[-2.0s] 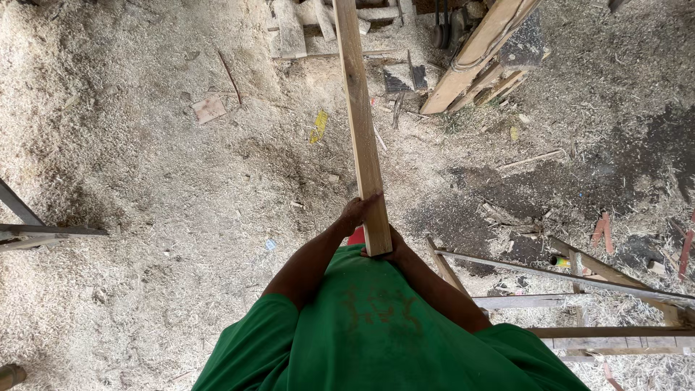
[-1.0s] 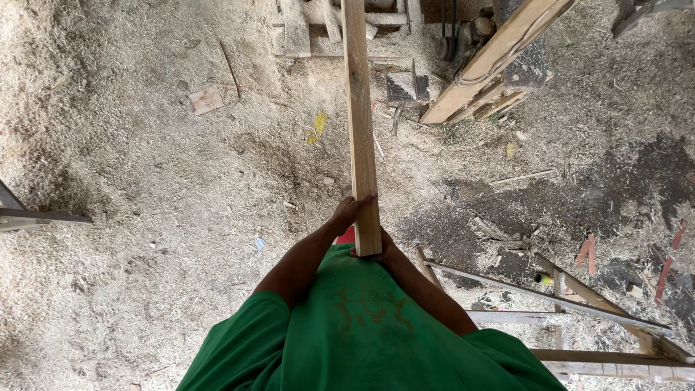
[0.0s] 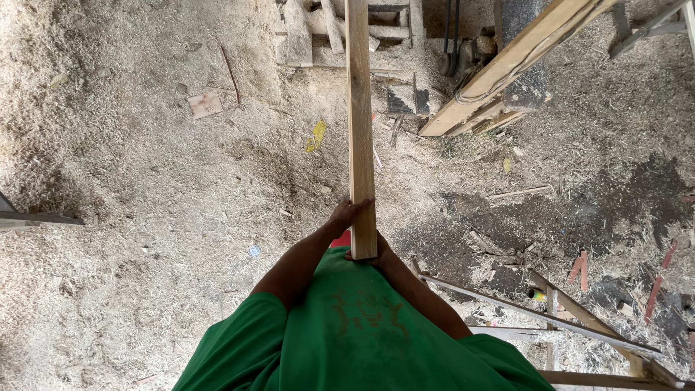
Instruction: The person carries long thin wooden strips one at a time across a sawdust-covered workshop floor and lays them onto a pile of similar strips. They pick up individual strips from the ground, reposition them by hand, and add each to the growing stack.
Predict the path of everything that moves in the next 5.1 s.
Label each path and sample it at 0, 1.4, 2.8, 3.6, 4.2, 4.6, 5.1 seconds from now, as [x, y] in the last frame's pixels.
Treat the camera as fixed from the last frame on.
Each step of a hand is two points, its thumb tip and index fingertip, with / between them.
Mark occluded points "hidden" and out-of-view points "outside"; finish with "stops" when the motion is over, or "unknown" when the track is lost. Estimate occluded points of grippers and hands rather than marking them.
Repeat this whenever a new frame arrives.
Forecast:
long wooden plank: [361, 128] [362, 122] [360, 111] [361, 100] [361, 95] [360, 91] [360, 86]
left hand: [375, 197]/[365, 205] [377, 192]/[360, 199] [377, 176]/[355, 187] [378, 171]/[358, 183] [377, 166]/[358, 179] [376, 162]/[359, 174] [376, 157]/[358, 169]
right hand: [365, 211]/[339, 218] [366, 202]/[343, 213] [365, 190]/[344, 200] [359, 180]/[339, 187] [360, 178]/[340, 184] [358, 174]/[337, 182] [360, 167]/[340, 175]

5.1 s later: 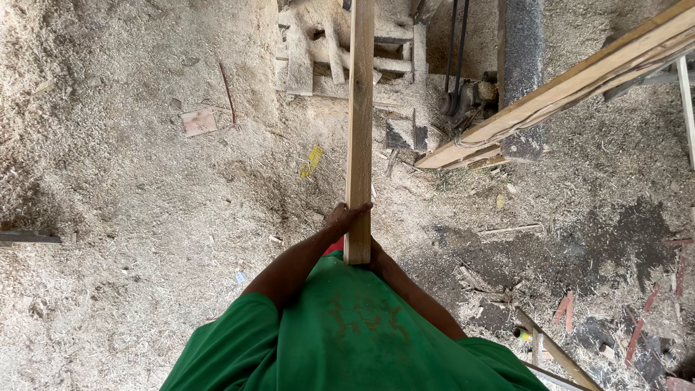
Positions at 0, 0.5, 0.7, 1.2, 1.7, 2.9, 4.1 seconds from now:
long wooden plank: [361, 130] [360, 121] [361, 123] [360, 114] [360, 106] [361, 87] [362, 86]
left hand: [372, 203]/[353, 210] [372, 197]/[353, 203] [372, 195]/[354, 202] [372, 187]/[357, 196] [372, 179]/[355, 190] [372, 160]/[355, 170] [373, 149]/[355, 162]
right hand: [355, 214]/[335, 220] [355, 207]/[335, 216] [354, 205]/[335, 213] [355, 198]/[335, 208] [355, 189]/[334, 200] [357, 170]/[337, 181] [361, 160]/[342, 172]

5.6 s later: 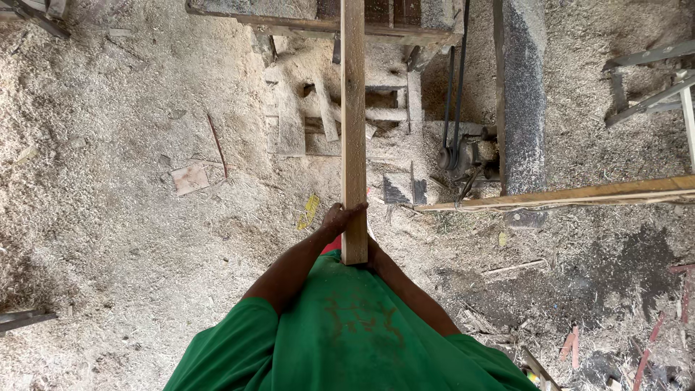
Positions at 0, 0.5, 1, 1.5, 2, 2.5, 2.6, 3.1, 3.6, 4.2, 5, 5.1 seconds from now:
long wooden plank: [353, 130] [353, 120] [353, 115] [352, 106] [353, 101] [352, 97] [352, 95] [353, 88] [352, 82] [354, 76] [441, 104] [441, 104]
left hand: [367, 204]/[346, 208] [366, 196]/[343, 200] [365, 191]/[346, 197] [363, 184]/[342, 190] [364, 178]/[342, 184] [362, 172]/[340, 178] [362, 170]/[339, 177] [362, 164]/[344, 171] [360, 157]/[344, 165] [363, 145]/[349, 156] [272, 81]/[269, 93] [239, 51]/[241, 66]
right hand: [355, 212]/[333, 224] [354, 204]/[334, 217] [354, 200]/[334, 212] [352, 192]/[335, 201] [353, 187]/[335, 197] [354, 181]/[334, 192] [352, 180]/[333, 190] [353, 172]/[334, 183] [353, 167]/[334, 175] [351, 161]/[335, 170] [288, 59]/[325, 70] [247, 37]/[269, 58]

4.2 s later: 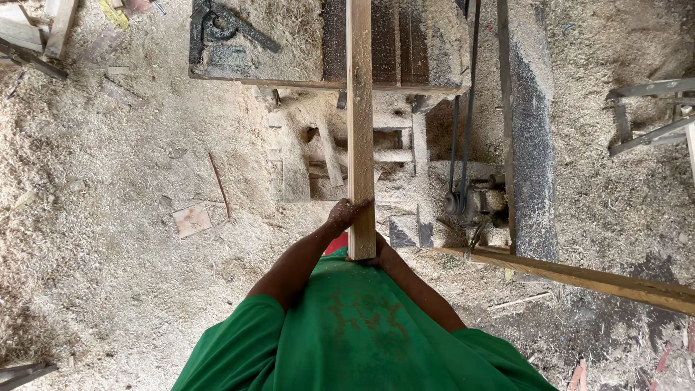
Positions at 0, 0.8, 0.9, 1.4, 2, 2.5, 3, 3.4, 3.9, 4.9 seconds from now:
long wooden plank: [361, 130] [443, 130] [443, 130] [443, 130] [443, 130] [443, 130] [443, 130] outside outside outside
left hand: [370, 200]/[356, 206] [277, 138]/[274, 145] [243, 108]/[245, 118] outside outside outside outside outside outside outside
right hand: [358, 217]/[343, 228] [294, 119]/[332, 127] [252, 98]/[274, 115] outside outside outside outside outside outside outside

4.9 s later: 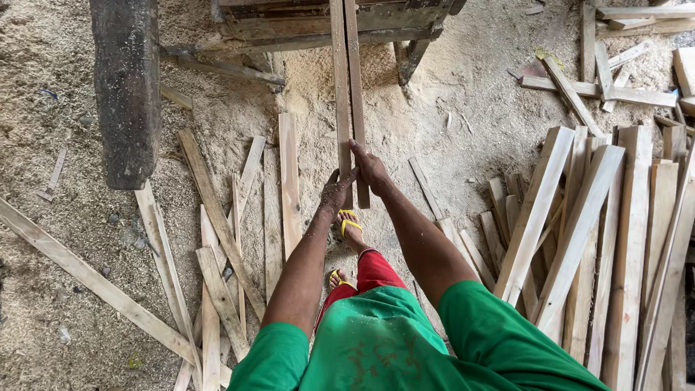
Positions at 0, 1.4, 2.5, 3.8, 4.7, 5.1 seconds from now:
long wooden plank: [349, 100] [351, 119] [354, 142] [357, 185] [359, 209] [359, 217]
left hand: [357, 170]/[344, 168] [360, 193]/[353, 188] [363, 215]/[353, 206] [366, 250]/[359, 234] [367, 276]/[360, 259] [366, 286]/[358, 267]
right hand: [353, 141]/[352, 166] [355, 164]/[354, 187] [359, 187]/[357, 205] [360, 219]/[362, 237] [363, 246]/[363, 261] [364, 256]/[363, 267]

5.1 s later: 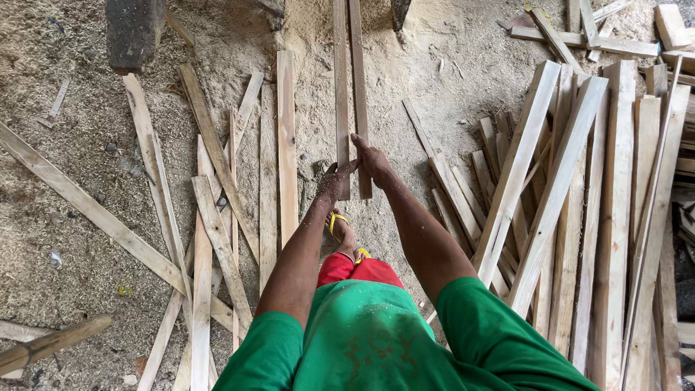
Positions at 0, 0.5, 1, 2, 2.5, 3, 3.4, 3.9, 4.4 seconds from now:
long wooden plank: [350, 98] [351, 103] [352, 109] [354, 122] [354, 127] [355, 133] [357, 139] [357, 145] [358, 146]
left hand: [356, 161]/[349, 160] [358, 171]/[348, 170] [360, 182]/[353, 179] [361, 199]/[358, 195] [363, 208]/[359, 203] [362, 214]/[357, 209] [364, 220]/[357, 215] [363, 224]/[357, 218] [365, 229]/[359, 220]
right hand: [354, 134]/[354, 160] [355, 143]/[355, 167] [357, 152]/[357, 177] [358, 170]/[361, 188] [359, 179]/[363, 195] [360, 186]/[363, 201] [359, 193]/[365, 199] [359, 203]/[362, 209] [363, 207]/[366, 215]

